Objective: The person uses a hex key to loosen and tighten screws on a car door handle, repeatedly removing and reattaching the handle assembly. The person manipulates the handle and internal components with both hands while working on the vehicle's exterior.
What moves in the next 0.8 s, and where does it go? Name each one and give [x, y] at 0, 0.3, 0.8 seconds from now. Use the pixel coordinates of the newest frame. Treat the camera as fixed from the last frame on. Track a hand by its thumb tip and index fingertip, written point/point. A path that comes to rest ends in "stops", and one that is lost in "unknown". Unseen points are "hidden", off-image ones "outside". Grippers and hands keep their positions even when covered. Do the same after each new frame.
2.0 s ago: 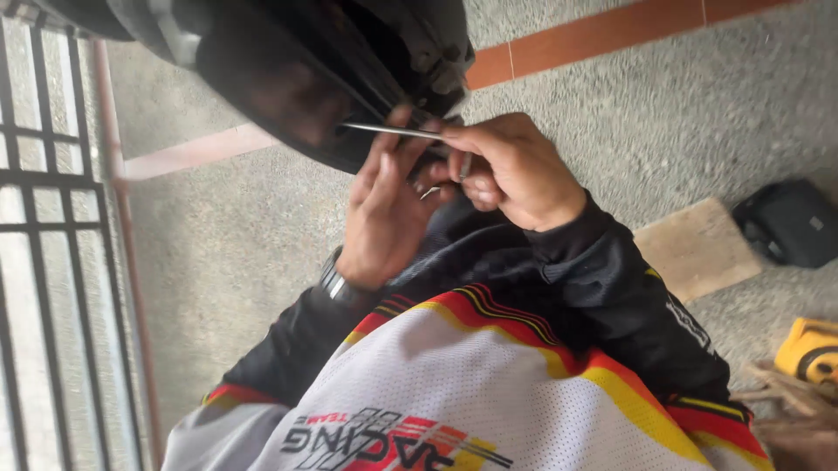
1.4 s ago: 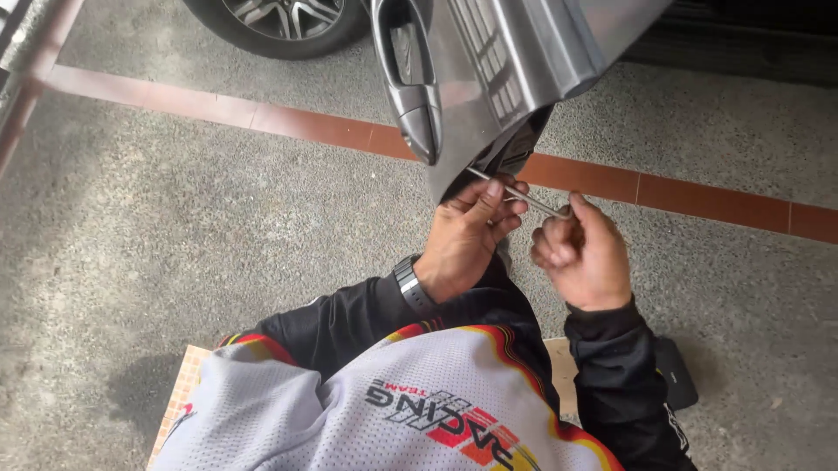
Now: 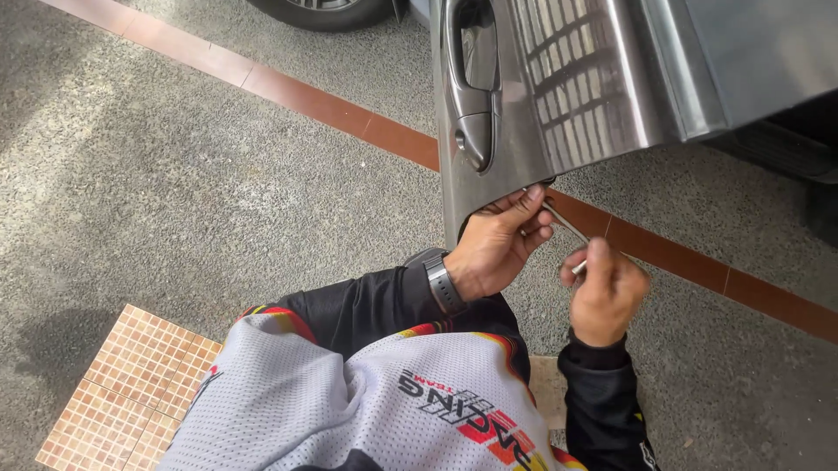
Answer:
right hand: [596, 237]/[571, 263] [573, 290]/[598, 234] [546, 268]/[582, 220]

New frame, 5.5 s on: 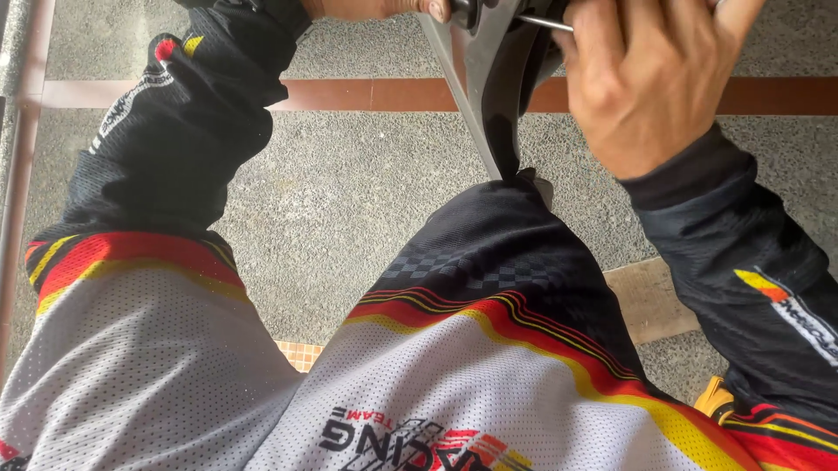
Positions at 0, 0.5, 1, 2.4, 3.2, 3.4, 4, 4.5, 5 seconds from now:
silver L-shaped hex key: [560, 26] [543, 18] [545, 30] [518, 71] [517, 113] [510, 102] [487, 102] [472, 90] [492, 79]
right hand: outside/[593, 5] [561, 19]/[574, 33] [550, 43]/[556, 34] [500, 83]/[542, 21] [492, 92]/[508, 139] [482, 71]/[495, 122] [471, 70]/[477, 94] [464, 57]/[472, 86] [446, 75]/[483, 37]

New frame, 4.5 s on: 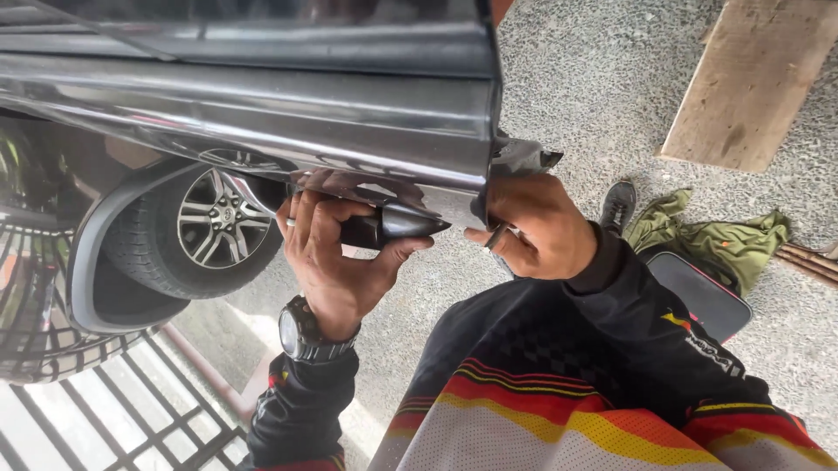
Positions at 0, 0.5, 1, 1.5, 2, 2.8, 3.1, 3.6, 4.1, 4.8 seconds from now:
silver L-shaped hex key: [496, 235] [493, 204] [488, 193] hidden hidden hidden hidden hidden [536, 213] [412, 263]
long dark gray car door handle: [304, 213] [305, 209] [306, 204] [306, 199] [317, 198] [333, 201] [333, 201] [333, 201] [309, 190] [314, 202]
pointed gray handle end cap with lock cylinder: [411, 222] [411, 222] [411, 222] [411, 222] [411, 222] [427, 210] [434, 216] [419, 213] [419, 213] [429, 232]
left hand: [432, 243]/[364, 214] [437, 238]/[348, 220] [419, 228]/[333, 198] [409, 236]/[346, 206] [409, 238]/[359, 212] [405, 210]/[419, 205] [402, 205]/[425, 202] [381, 250]/[304, 230] [375, 262]/[332, 217] [360, 266]/[329, 232]
right hand: [469, 231]/[490, 228] [469, 245]/[455, 189] [468, 216]/[466, 177] [462, 229]/[498, 229] [472, 215]/[525, 224] [479, 209]/[510, 204] [480, 208]/[516, 202] [477, 214]/[524, 210] [510, 217]/[519, 214] [404, 217]/[419, 229]

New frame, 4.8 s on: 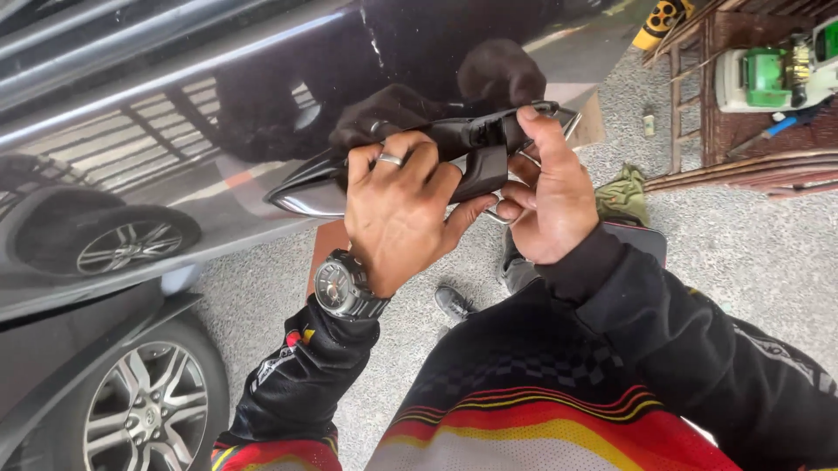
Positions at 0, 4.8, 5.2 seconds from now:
silver L-shaped hex key: [534, 164] hidden [607, 84]
long dark gray car door handle: [393, 187] [376, 178] [403, 180]
pointed gray handle end cap with lock cylinder: [534, 131] [512, 120] [512, 120]
left hand: [490, 193]/[442, 182] [511, 176]/[441, 146] [592, 178]/[546, 145]

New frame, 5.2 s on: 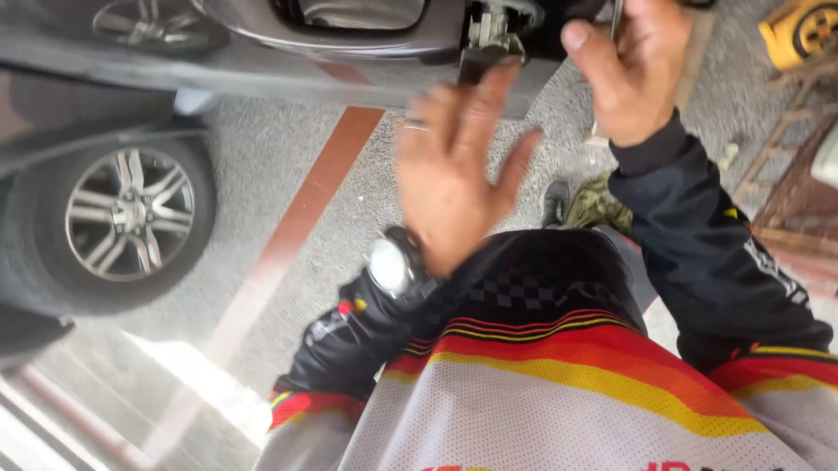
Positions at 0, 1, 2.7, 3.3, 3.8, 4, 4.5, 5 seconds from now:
silver L-shaped hex key: [615, 24] [611, 17] [459, 282] [473, 214] [492, 128] [490, 100] [520, 94] [526, 87]
long dark gray car door handle: [343, 39] [343, 39] hidden hidden hidden [306, 34] [326, 26] [327, 31]
pointed gray handle end cap with lock cylinder: [517, 16] [489, 0] [488, 173] [482, 120] [475, 65] [478, 54] [505, 58] [509, 61]
left hand: [541, 132]/[496, 61] [602, 115]/[531, 25] unknown
right hand: [572, 25]/[574, 10] [580, 33]/[550, 7] [491, 239]/[478, 223] unknown

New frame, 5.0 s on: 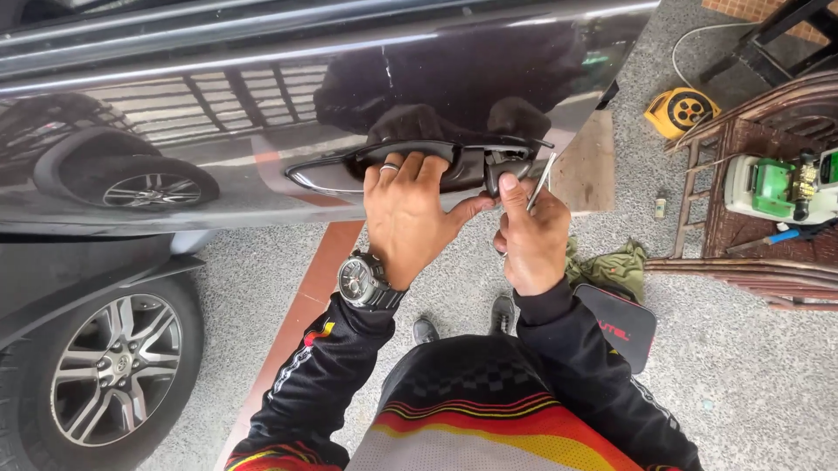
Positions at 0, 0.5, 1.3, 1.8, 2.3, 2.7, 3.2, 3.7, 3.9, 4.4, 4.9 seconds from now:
silver L-shaped hex key: [537, 191] [537, 196] [534, 194] [533, 205] [540, 204] [539, 207] [544, 206] [552, 210] [551, 210] [572, 195] [568, 182]
pointed gray handle end cap with lock cylinder: [511, 174] [510, 174] [514, 178] [517, 177] [519, 176] [525, 181] [524, 182] [525, 184] [522, 183] [523, 185] [508, 187]
left hand: [492, 205]/[443, 174] [490, 197]/[438, 188] [477, 210]/[437, 193] [477, 210]/[438, 192] [471, 206]/[436, 195] [469, 203]/[434, 194] [467, 203]/[433, 193] [468, 203]/[432, 194] [467, 201]/[432, 196] [471, 203]/[433, 195] [488, 210]/[436, 196]
right hand: [506, 179]/[501, 199] [512, 180]/[499, 190] [509, 173]/[496, 200] [506, 185]/[491, 203] [512, 179]/[525, 183] [515, 177]/[524, 185] [518, 178]/[536, 182] [522, 183]/[535, 185] [520, 183]/[534, 187] [516, 188]/[557, 190] [510, 190]/[549, 153]

